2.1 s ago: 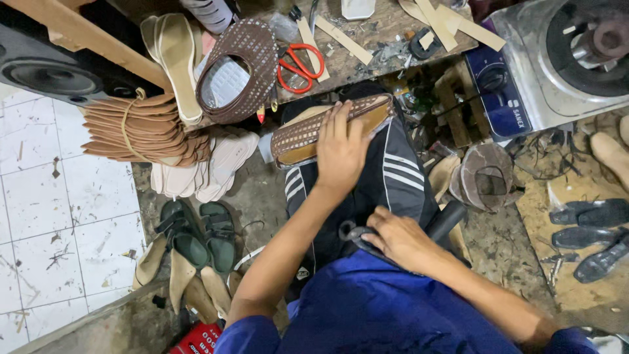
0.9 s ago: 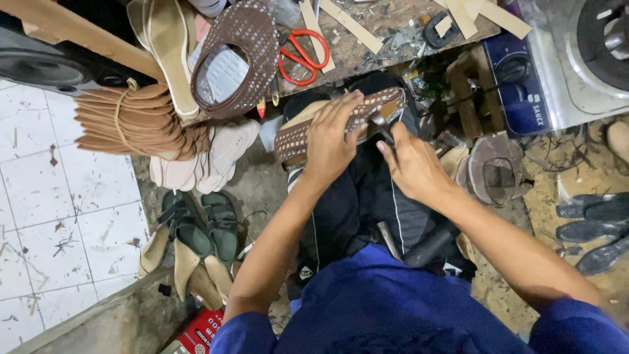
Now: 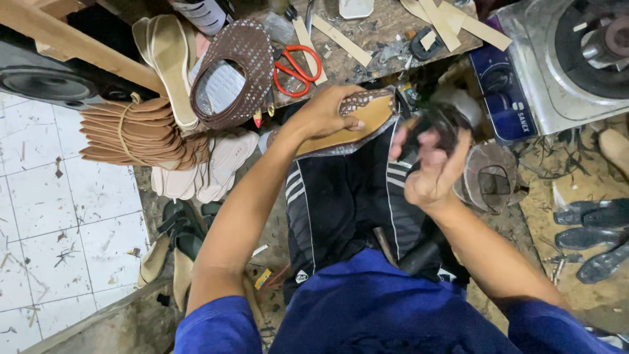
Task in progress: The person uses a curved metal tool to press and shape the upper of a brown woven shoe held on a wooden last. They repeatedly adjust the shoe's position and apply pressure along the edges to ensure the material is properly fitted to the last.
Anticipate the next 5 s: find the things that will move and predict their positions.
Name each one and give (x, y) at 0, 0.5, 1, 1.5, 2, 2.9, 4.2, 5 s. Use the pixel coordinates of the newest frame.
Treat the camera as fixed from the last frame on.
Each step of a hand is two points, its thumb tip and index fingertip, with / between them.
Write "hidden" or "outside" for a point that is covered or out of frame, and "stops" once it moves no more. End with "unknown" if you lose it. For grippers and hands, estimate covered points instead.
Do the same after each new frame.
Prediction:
brown woven shoe on a wooden last: (339, 126) (337, 119) (315, 127) (325, 142) (320, 133) (326, 117) (344, 165) (273, 137)
black metal lasting pincers: (434, 130) (381, 124) (361, 162) (351, 194) (334, 180) (328, 162) (329, 221) (335, 204)
left hand: (359, 130)/(365, 100) (359, 126)/(364, 90) (290, 151)/(271, 136) (310, 184)/(305, 167) (301, 169)/(293, 152) (298, 144)/(291, 124) (290, 174)/(284, 146) (277, 164)/(261, 137)
right hand: (427, 142)/(421, 129) (375, 131)/(381, 136) (354, 173)/(356, 178) (344, 214)/(339, 201) (324, 190)/(335, 187) (323, 172)/(335, 165) (369, 144)/(364, 139) (329, 212)/(332, 180)

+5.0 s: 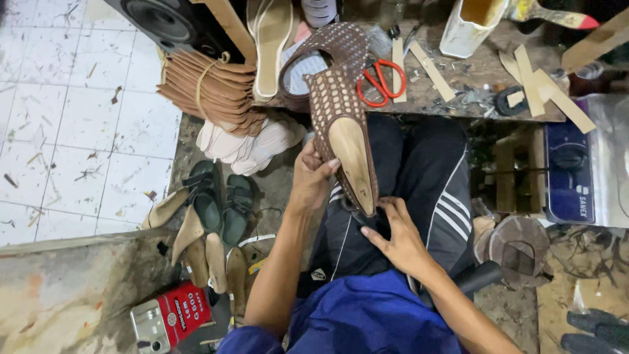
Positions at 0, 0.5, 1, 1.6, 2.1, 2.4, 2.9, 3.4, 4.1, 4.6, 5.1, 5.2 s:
brown woven shoe on a wooden last: (342, 138) (326, 133) (375, 218) (433, 143) (441, 143) (437, 149) (441, 155) (437, 153) (423, 151) stops
black metal lasting pincers: (371, 221) (409, 256) (427, 260) (497, 185) (515, 148) (508, 168) (506, 205) (489, 186) (485, 176) (477, 162) (472, 161) (470, 163)
left hand: (337, 164)/(330, 134) (321, 166)/(309, 130) (338, 193)/(367, 158) (475, 147)/(480, 112) (472, 139)/(491, 115) (467, 159)/(483, 125) (466, 172)/(490, 133) (469, 161)/(498, 126) (462, 155)/(490, 118) (454, 150)/(485, 107) (451, 151)/(488, 108) (449, 152)/(482, 109)
right hand: (367, 226)/(379, 198) (402, 271)/(387, 227) (421, 269)/(404, 243) (481, 196)/(500, 198) (489, 141)/(513, 137) (495, 170)/(508, 174) (514, 203)/(504, 203) (480, 188)/(470, 189) (474, 187)/(481, 183) (462, 168)/(485, 164) (479, 186)/(489, 178) (473, 180)/(489, 172)

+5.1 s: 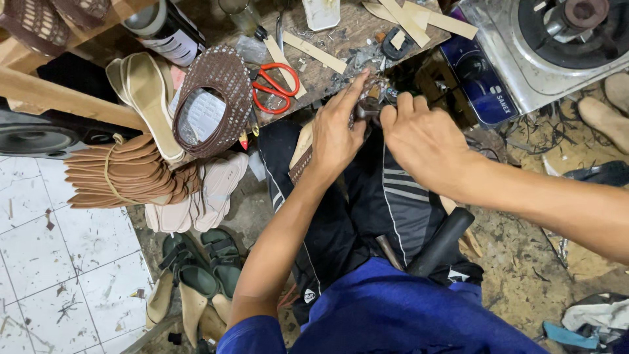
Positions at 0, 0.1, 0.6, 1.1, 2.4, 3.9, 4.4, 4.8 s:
brown woven shoe on a wooden last: (336, 131) (335, 130) (340, 129) (346, 130) (360, 138) (365, 148) (370, 152) (371, 155)
black metal lasting pincers: (385, 116) (386, 117) (396, 115) (400, 120) (406, 135) (399, 148) (401, 150) (404, 144)
left hand: (361, 117)/(366, 66) (360, 119)/(363, 68) (365, 110)/(363, 78) (372, 106)/(371, 79) (377, 108)/(383, 88) (381, 124)/(387, 101) (382, 123)/(390, 104) (384, 123)/(391, 106)
right hand: (400, 137)/(405, 125) (394, 133)/(403, 119) (420, 130)/(416, 117) (401, 127)/(413, 110) (408, 145)/(418, 140) (402, 156)/(415, 141) (396, 157)/(411, 143) (403, 154)/(408, 149)

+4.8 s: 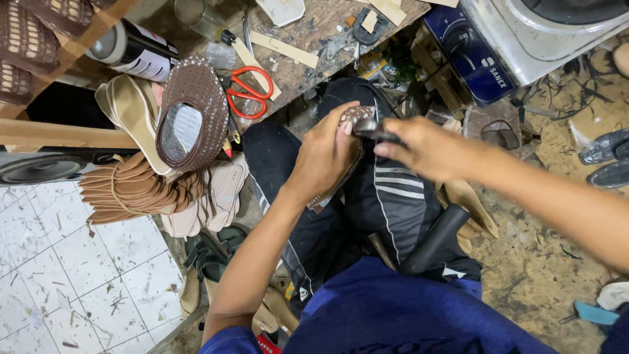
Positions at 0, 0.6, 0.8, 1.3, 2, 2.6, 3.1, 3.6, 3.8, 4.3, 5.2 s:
brown woven shoe on a wooden last: (339, 157) (338, 159) (337, 159) (336, 161) (333, 177) (344, 177) (340, 182) (341, 184) (341, 189) (342, 183) (337, 185)
black metal lasting pincers: (383, 136) (381, 138) (380, 138) (383, 138) (347, 274) stops
curved metal hammer with black handle: (429, 248) (429, 248) (429, 248) (429, 248) (428, 258) (456, 210) (403, 184) (385, 157) (355, 173) (351, 158) (388, 212)
left hand: (348, 122)/(355, 102) (346, 124)/(356, 105) (347, 124)/(357, 108) (350, 128)/(359, 110) (303, 132)/(321, 122) (344, 149)/(340, 126) (336, 154)/(327, 127) (336, 150)/(326, 126) (334, 149)/(323, 123) (336, 149)/(324, 124) (311, 146)/(328, 135)
right hand: (377, 150)/(385, 142) (375, 153)/(379, 151) (373, 154)/(379, 152) (378, 149)/(386, 154) (450, 247)/(414, 227) (423, 216)/(419, 175) (378, 175)/(369, 169) (358, 165)/(363, 151) (353, 175)/(350, 156) (345, 150)/(346, 119) (392, 214)/(397, 197)

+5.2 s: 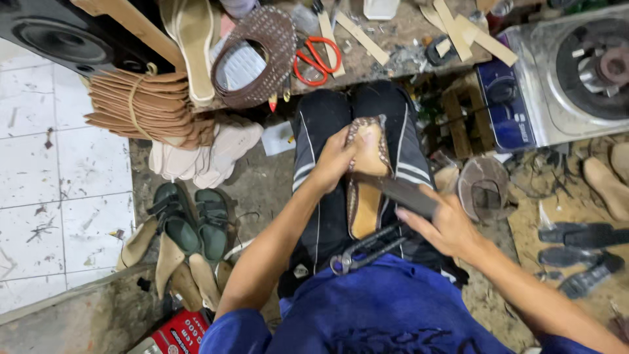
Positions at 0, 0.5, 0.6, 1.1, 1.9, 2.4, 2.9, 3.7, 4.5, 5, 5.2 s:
brown woven shoe on a wooden last: (367, 175) (359, 141) (358, 146) (362, 156) (379, 180) (351, 165) (352, 169) (371, 166) (351, 158) (375, 161) (393, 165)
curved metal hammer with black handle: (418, 206) (426, 252) stops
left hand: (361, 131)/(374, 129) (386, 158)/(381, 124) (384, 165)/(378, 130) (380, 176)/(378, 139) (326, 139)/(332, 63) (334, 150)/(336, 77) (345, 136)/(341, 95) (357, 174)/(353, 135) (340, 149)/(333, 96) (321, 119)/(317, 80) (359, 139)/(339, 88)
right hand: (407, 217)/(414, 204) (408, 186)/(458, 131) (382, 194)/(449, 117) (363, 188)/(438, 101) (422, 223)/(374, 182) (367, 221)/(388, 198) (367, 221)/(390, 200) (374, 203)/(397, 206) (363, 206)/(384, 193) (418, 181)/(390, 164) (414, 176)/(378, 176)

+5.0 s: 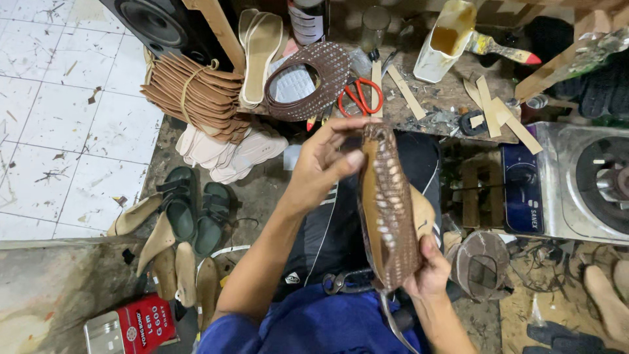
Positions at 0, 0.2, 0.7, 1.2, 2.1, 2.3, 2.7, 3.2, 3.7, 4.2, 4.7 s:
brown woven shoe on a wooden last: (393, 206) (408, 216) (372, 154) (366, 143) (375, 163) (377, 160) (370, 157) (371, 163) (366, 166) (364, 171) (360, 172)
black metal lasting pincers: (354, 282) (354, 282) (352, 281) (391, 224) (403, 184) (408, 171) (395, 168) (397, 181) (398, 183) (395, 190) (381, 198)
left hand: (360, 156)/(364, 122) (387, 183)/(383, 134) (366, 151)/(359, 117) (357, 134)/(356, 104) (364, 155)/(382, 133) (362, 152)/(381, 130) (364, 151)/(378, 117) (358, 161)/(361, 113) (350, 165)/(363, 115) (347, 167)/(361, 122) (339, 173)/(352, 131)
right hand: (426, 238)/(403, 215) (422, 232)/(389, 222) (354, 275)/(354, 260) (376, 230)/(365, 223) (387, 194)/(407, 180) (419, 194)/(420, 178) (396, 192)/(397, 182) (388, 204)/(400, 186) (384, 205)/(392, 191) (378, 211)/(387, 197) (365, 221)/(367, 212)

